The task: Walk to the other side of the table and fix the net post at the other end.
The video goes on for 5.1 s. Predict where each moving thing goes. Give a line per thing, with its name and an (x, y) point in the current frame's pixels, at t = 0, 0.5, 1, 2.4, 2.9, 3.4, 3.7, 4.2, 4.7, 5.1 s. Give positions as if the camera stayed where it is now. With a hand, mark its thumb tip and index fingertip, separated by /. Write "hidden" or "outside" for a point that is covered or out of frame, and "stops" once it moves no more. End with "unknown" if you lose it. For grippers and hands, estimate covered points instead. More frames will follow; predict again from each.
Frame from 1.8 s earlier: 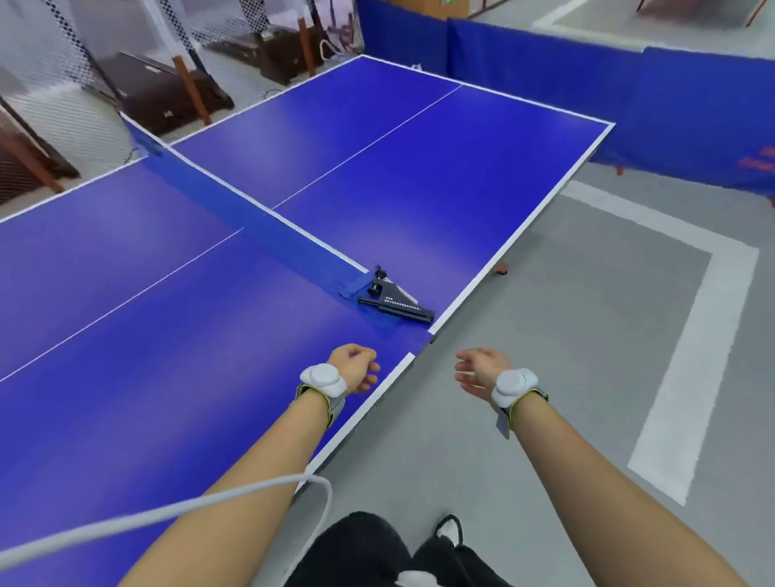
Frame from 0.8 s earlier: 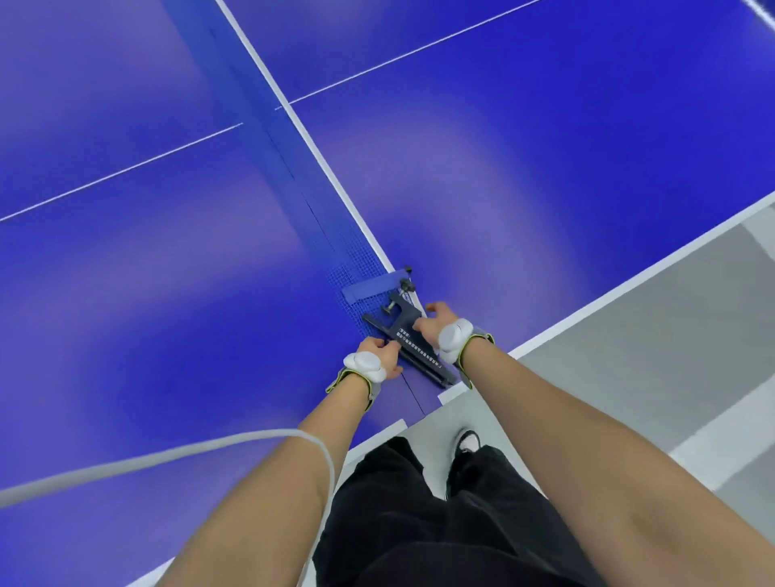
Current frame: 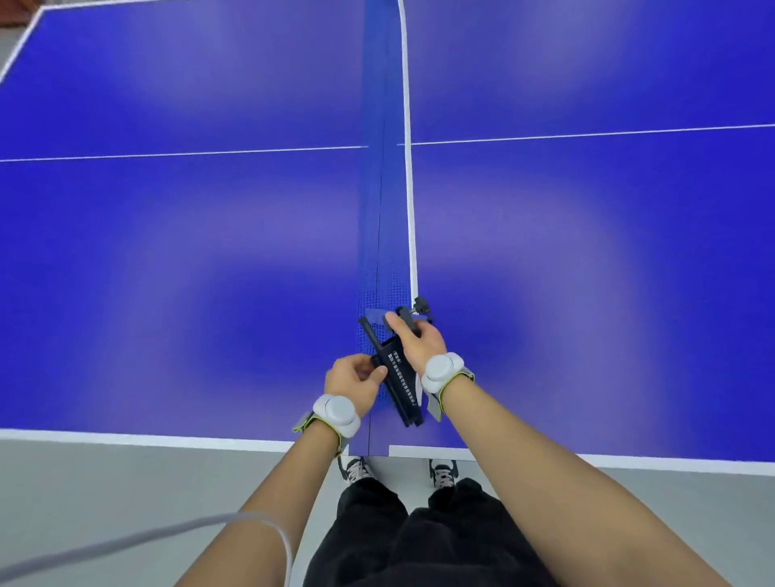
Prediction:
black net post with clamp: (397, 367) (405, 341) (415, 323) (420, 328) (406, 349) (362, 425) (355, 518) (361, 559) (386, 574) (401, 576)
left hand: (382, 368)/(381, 371) (325, 311)/(324, 328) (294, 304)/(304, 339) (287, 307)/(300, 349) (398, 383)/(401, 373) (340, 457)/(349, 448) (330, 578)/(340, 563) outside outside outside
right hand: (390, 315)/(396, 336) (418, 290)/(411, 312) (440, 264)/(424, 284) (437, 267)/(430, 286) (422, 302)/(411, 322) (442, 387)/(408, 407) (414, 485)/(409, 487) (424, 539)/(407, 513) (440, 530)/(423, 527) (464, 525)/(445, 497)

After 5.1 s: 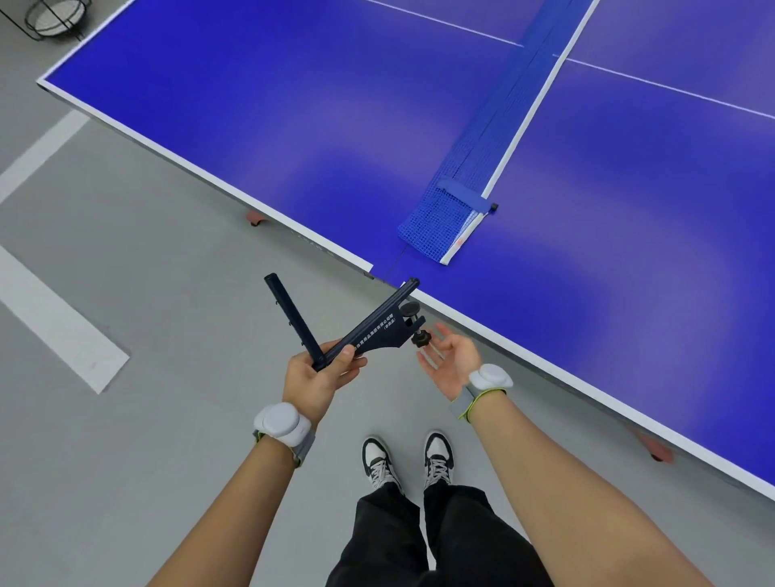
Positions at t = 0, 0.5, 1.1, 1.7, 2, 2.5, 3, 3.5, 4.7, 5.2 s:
black net post with clamp: (373, 329) (357, 332) (355, 331) (353, 316) (358, 307) (373, 298) (375, 293) stops
left hand: (348, 348)/(354, 345) (334, 354)/(340, 352) (335, 349)/(340, 343) (342, 340)/(342, 331) (346, 327)/(348, 328) (365, 326)/(364, 321) (363, 325)/(361, 322) (363, 322)/(365, 323) (361, 316)/(364, 322) (360, 317)/(362, 321)
right hand: (437, 350)/(432, 329) (415, 347)/(404, 347) (388, 324)/(382, 313) (384, 303)/(381, 293) (385, 298)/(381, 288) (396, 298)/(398, 284) (399, 295)/(393, 287) (399, 294)/(390, 284) (400, 289)/(383, 287) (398, 290)/(379, 288)

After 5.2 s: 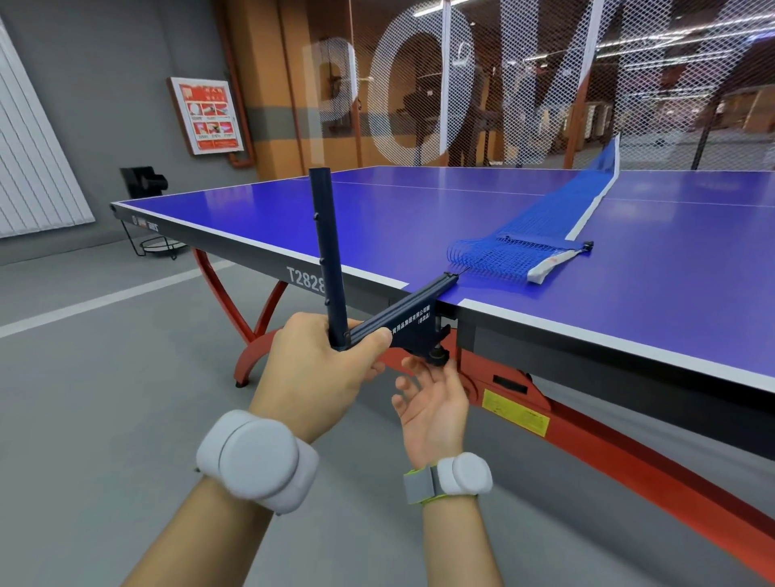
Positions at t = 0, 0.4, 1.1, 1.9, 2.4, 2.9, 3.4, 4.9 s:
right hand: (445, 356)/(411, 354) (444, 349)/(410, 366) (449, 353)/(411, 360) (438, 353)/(416, 350) (449, 349)/(423, 354) (461, 348)/(420, 361) (450, 350)/(416, 354) (450, 348)/(414, 348)

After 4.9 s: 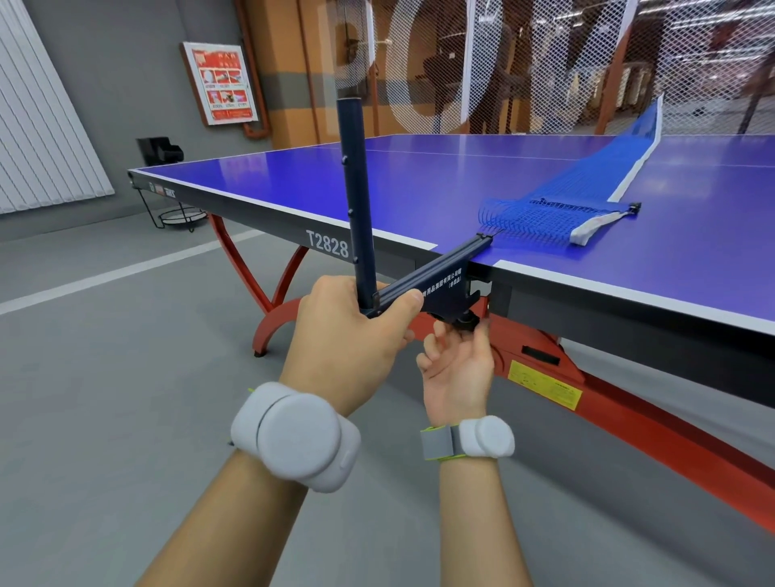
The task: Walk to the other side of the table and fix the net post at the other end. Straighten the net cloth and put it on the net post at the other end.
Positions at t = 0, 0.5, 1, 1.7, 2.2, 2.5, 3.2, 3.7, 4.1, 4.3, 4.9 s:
left hand: (410, 289)/(406, 309) (408, 292)/(402, 310) (409, 290)/(403, 313) (414, 289)/(398, 316) (418, 298)/(408, 313) (388, 368)/(392, 348) (153, 89)/(210, 110) outside (512, 87)/(511, 106) (484, 143)/(492, 149) (383, 87)/(392, 111)
right hand: (478, 316)/(440, 315) (474, 317)/(440, 309) (477, 312)/(433, 303) (475, 312)/(446, 321) (471, 311)/(448, 327) (446, 350)/(428, 358) (563, 271)/(570, 271) outside (688, 169)/(693, 190) (642, 173)/(656, 189) (539, 48)/(530, 52)

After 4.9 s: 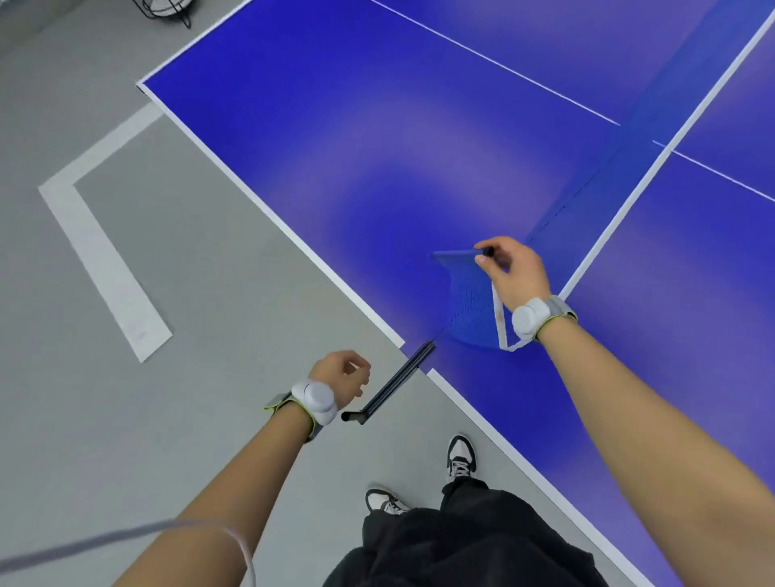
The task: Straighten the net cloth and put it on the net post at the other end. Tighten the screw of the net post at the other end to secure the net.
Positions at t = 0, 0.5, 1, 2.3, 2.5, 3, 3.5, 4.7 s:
blue table tennis net: (612, 188) (575, 191) (576, 188) (571, 187) (567, 186) (562, 201) (472, 317) (472, 317)
left hand: (360, 374)/(366, 374) (338, 378)/(337, 376) (343, 418)/(342, 409) (338, 414)/(348, 407) (336, 412)/(343, 407) (337, 421)/(340, 406) (336, 419)/(345, 401) (364, 464)/(350, 430)
right hand: (480, 260)/(477, 252) (352, 325)/(330, 307) (333, 379)/(309, 368) (332, 385)/(312, 382) (332, 383)/(310, 382) (357, 399)/(335, 396) (356, 390)/(349, 372) (451, 466)/(445, 465)

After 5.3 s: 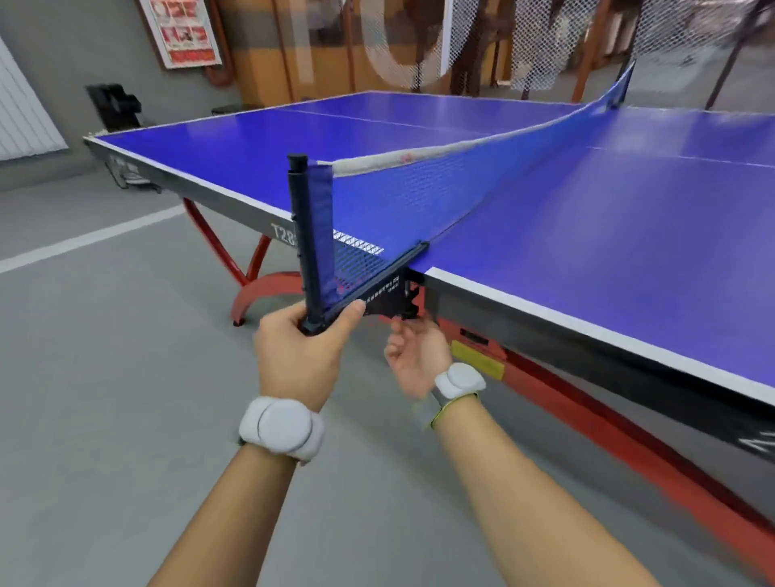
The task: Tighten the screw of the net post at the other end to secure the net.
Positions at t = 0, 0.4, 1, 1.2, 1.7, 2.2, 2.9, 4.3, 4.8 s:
blue table tennis net: (472, 176) (472, 176) (472, 176) (472, 176) (472, 176) (472, 176) (472, 176) (465, 195) (466, 204)
left hand: (359, 304)/(351, 317) (356, 303)/(349, 310) (358, 303)/(350, 304) (359, 304)/(351, 306) (355, 302)/(347, 311) (364, 308)/(352, 307) (367, 300)/(356, 300) (352, 309)/(341, 310) (353, 310)/(346, 309)
right hand: (406, 322)/(398, 323) (405, 310)/(397, 313) (409, 312)/(392, 312) (415, 309)/(392, 311) (409, 314)/(398, 306) (409, 308)/(396, 307) (420, 311)/(396, 300) (406, 317)/(389, 307) (402, 324)/(394, 313)

